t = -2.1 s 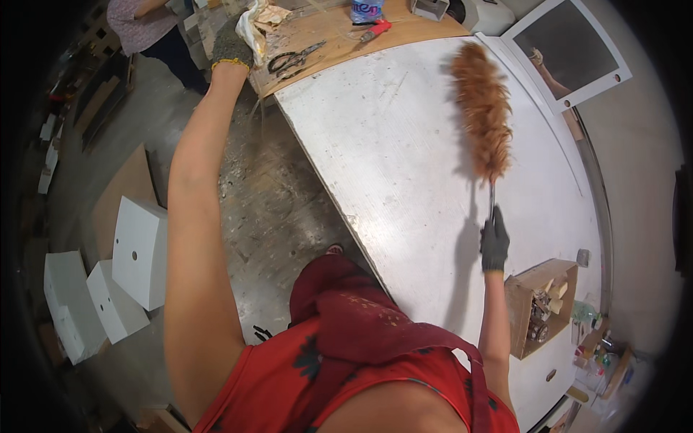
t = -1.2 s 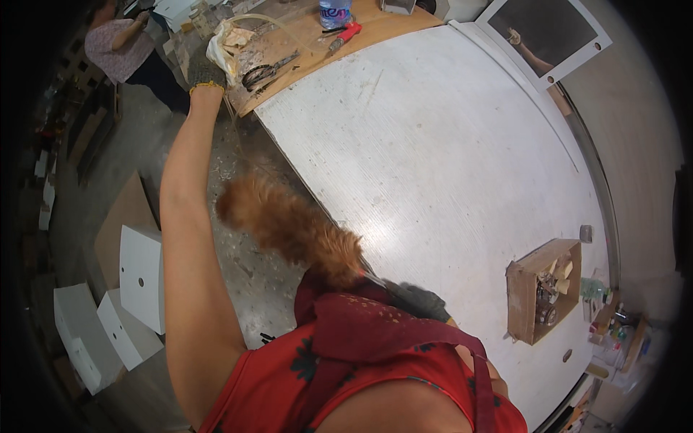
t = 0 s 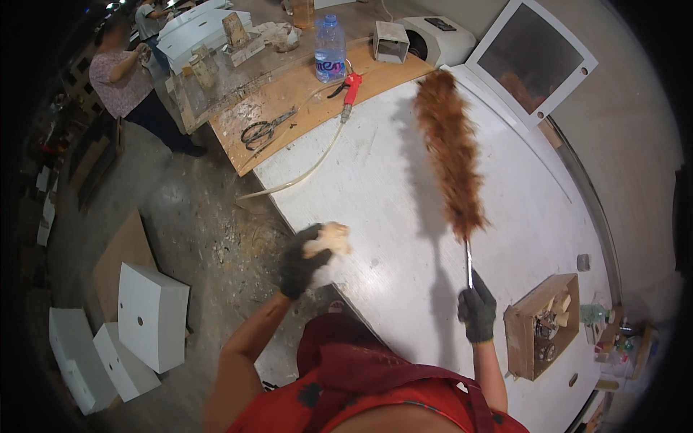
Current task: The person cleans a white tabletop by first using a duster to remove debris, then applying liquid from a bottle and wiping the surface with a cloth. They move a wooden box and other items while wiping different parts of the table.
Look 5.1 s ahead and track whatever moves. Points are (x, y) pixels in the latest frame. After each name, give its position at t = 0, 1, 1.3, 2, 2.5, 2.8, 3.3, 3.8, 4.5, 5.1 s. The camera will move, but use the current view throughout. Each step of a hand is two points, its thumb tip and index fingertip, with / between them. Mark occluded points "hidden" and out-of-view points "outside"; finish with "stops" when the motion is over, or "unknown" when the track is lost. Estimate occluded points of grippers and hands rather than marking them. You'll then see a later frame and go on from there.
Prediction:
stained white cloth: (329, 242) (358, 231) (443, 338) (466, 405) (464, 422) outside outside outside (542, 428) (531, 422)
left hand: (329, 251)/(320, 230) (363, 231)/(363, 215) (444, 338)/(445, 325) (463, 398)/(475, 387) (463, 410)/(465, 406) (485, 432)/(482, 430) outside/(503, 430) (528, 420)/(535, 414) (557, 394)/(564, 391) (519, 412)/(528, 403)
right hand: (468, 292)/(471, 271) (430, 325)/(426, 314) (441, 357)/(447, 336) (468, 419)/(476, 412) outside outside outside outside outside outside

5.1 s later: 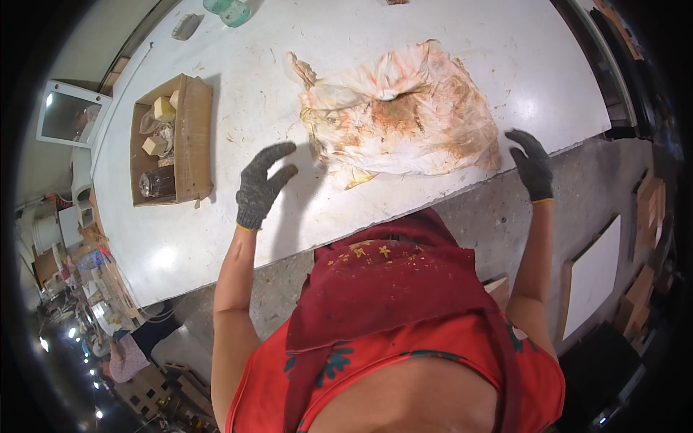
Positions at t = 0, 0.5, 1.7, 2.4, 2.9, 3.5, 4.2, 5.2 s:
stained white cloth: (397, 117) (394, 112) (399, 122) (378, 98) (398, 151) (461, 99) (462, 101) (468, 109)
open brown box of supplies: (171, 143) (171, 143) (171, 143) (171, 143) (171, 143) (170, 148) (163, 163) (161, 156)
left hand: (294, 173)/(291, 147) (345, 127)/(308, 94) (410, 195)/(420, 180) (390, 152)/(379, 117) (391, 167)/(396, 155) (203, 122)/(183, 109) (183, 136)/(165, 132) (272, 90)/(252, 77)
right hand: (514, 148)/(510, 133) (402, 87)/(403, 71) (399, 128)/(394, 103) (396, 133)/(395, 115) (391, 161)/(401, 126) (453, 113)/(459, 91) (455, 113)/(459, 93) (468, 118)/(470, 100)

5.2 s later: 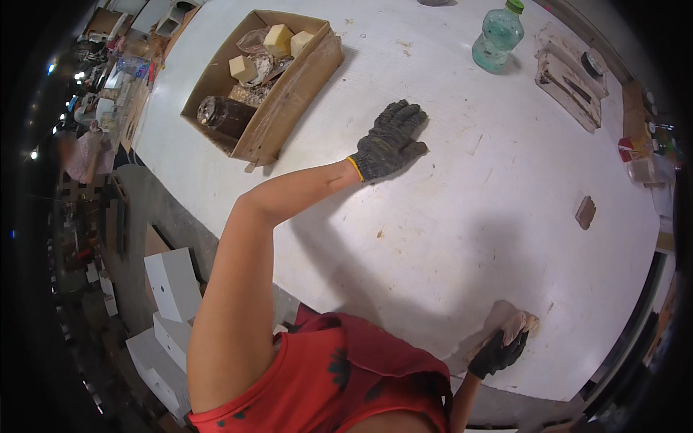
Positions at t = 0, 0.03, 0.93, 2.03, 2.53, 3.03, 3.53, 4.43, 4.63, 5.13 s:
stained white cloth: (513, 326) (513, 326) (514, 330) (504, 308) (503, 249) (492, 118) (447, 118) (481, 71) (435, 145) (425, 147)
green plastic bottle: (498, 38) (498, 38) (495, 63) (470, 252) (427, 240) (357, 238) (359, 233) (366, 226) (358, 227) (357, 225)
left hand: (422, 151)/(420, 116) (423, 150)/(420, 115) (485, 79)/(465, 40) (458, 229)/(458, 227) (414, 241)/(414, 216) (358, 267)/(342, 225) (363, 269)/(350, 222) (371, 266)/(358, 217) (366, 266)/(354, 221) (361, 260)/(348, 221)
right hand: (506, 332)/(522, 327) (505, 332)/(521, 326) (497, 335)/(518, 330) (488, 312)/(505, 304) (500, 252)/(515, 243) (485, 130)/(493, 120) (448, 128)/(454, 117) (466, 77)/(470, 70) (439, 145)/(434, 126) (428, 163)/(422, 148)

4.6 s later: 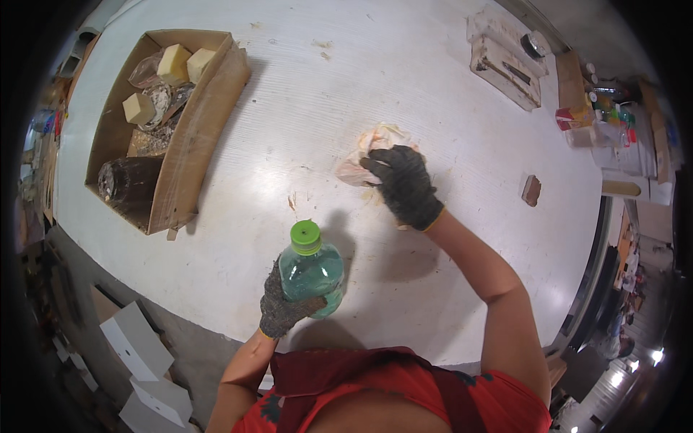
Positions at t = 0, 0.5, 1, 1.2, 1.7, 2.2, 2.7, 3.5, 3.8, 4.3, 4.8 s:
stained white cloth: (375, 155) (362, 157) (445, 144) (460, 182) (513, 163) (519, 177) (523, 152) (509, 138) (500, 124) (373, 197) (358, 94)
green plastic bottle: (311, 272) (303, 269) (327, 274) (348, 281) (400, 296) (409, 295) (354, 295) (380, 292) (395, 277) (340, 299) (297, 322)
left hand: (327, 302)/(300, 255) (320, 296)/(294, 257) (334, 302)/(320, 251) (352, 310)/(344, 260) (405, 308)/(401, 284) (412, 311)/(407, 284) (357, 315)/(353, 283) (381, 309)/(377, 278) (398, 286)/(396, 270) (342, 315)/(341, 289) (300, 340)/(295, 314)
right hand: (379, 154)/(371, 135) (368, 174)/(359, 159) (443, 156)/(442, 146) (462, 194)/(460, 180) (510, 160)/(517, 151) (509, 178)/(514, 170) (516, 147)/(518, 146) (504, 138)/(511, 133) (494, 120)/(499, 113) (380, 222)/(368, 212) (349, 100)/(351, 91)

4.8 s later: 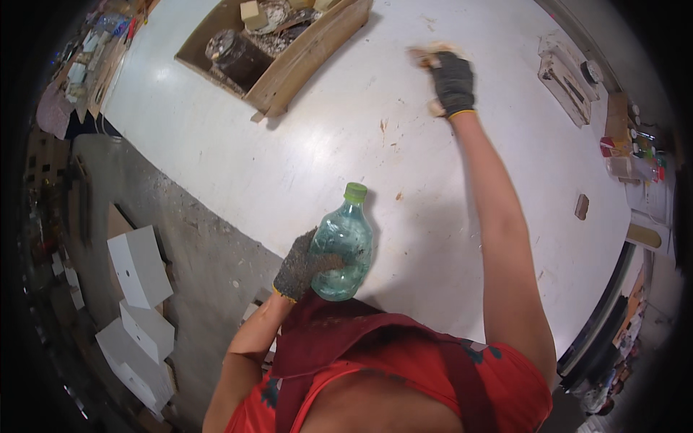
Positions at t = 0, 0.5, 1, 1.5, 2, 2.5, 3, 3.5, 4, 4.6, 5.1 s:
stained white cloth: (435, 65) (444, 78) (445, 109) (380, 100) (474, 127) (376, 222) (404, 232) (487, 238) (553, 285) (560, 297) (568, 284)
green plastic bottle: (342, 246) (335, 253) (348, 254) (346, 264) (320, 275) (306, 293) (316, 286) (372, 292) (431, 300) (481, 307) (517, 315)
left hand: (341, 264)/(340, 239) (337, 268)/(338, 244) (348, 258)/(351, 251) (348, 276)/(348, 259) (321, 292)/(321, 262) (305, 313)/(305, 276) (315, 304)/(319, 274) (366, 306)/(375, 283) (428, 309)/(431, 292) (484, 311)/(481, 302) (522, 319)/(515, 312)
right hand: (428, 67)/(429, 62) (438, 81)/(439, 76) (436, 112)/(439, 101) (383, 111)/(378, 101) (469, 128)/(469, 120) (383, 230)/(380, 216) (410, 241)/(408, 225) (482, 249)/(487, 241) (548, 281)/(552, 279) (562, 295)/(565, 292) (569, 284)/(573, 280)

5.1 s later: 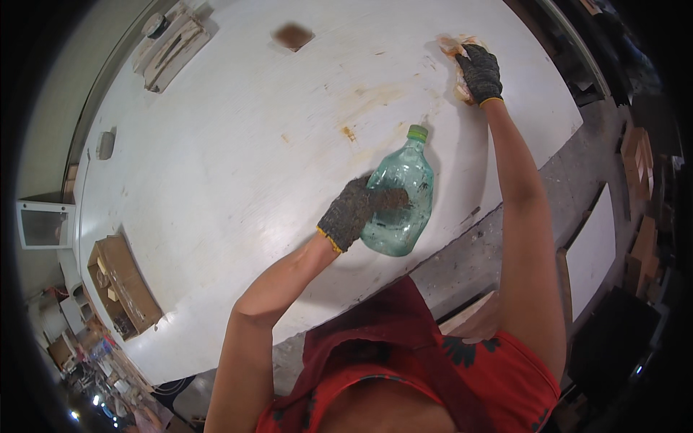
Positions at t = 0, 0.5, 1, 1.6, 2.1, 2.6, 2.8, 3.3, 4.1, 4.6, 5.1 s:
stained white cloth: (461, 56) (454, 58) (450, 41) (361, 39) (370, 35) (311, 123) (291, 66) (281, 96) (260, 76) (458, 114) (358, 233)
green plastic bottle: (398, 197) (388, 181) (329, 241) (312, 247) (306, 256) (286, 281) (279, 285) (265, 290) (261, 303) (277, 305) (284, 301)
left hand: (403, 196)/(403, 191) (387, 183)/(387, 177) (326, 257)/(320, 235) (317, 261)/(311, 244) (312, 272)/(306, 255) (292, 297)/(286, 271) (283, 303)/(277, 277) (271, 304)/(265, 280) (266, 318)/(261, 294) (278, 321)/(275, 299) (283, 313)/(282, 296)
right hand: (460, 55)/(461, 47) (446, 60)/(441, 50) (436, 44)/(436, 41) (364, 47)/(360, 39) (366, 42)/(360, 36) (315, 128)/(303, 123) (291, 75)/(288, 69) (286, 98)/(273, 93) (262, 81)/(258, 73) (446, 114)/(444, 103) (359, 259)/(351, 236)

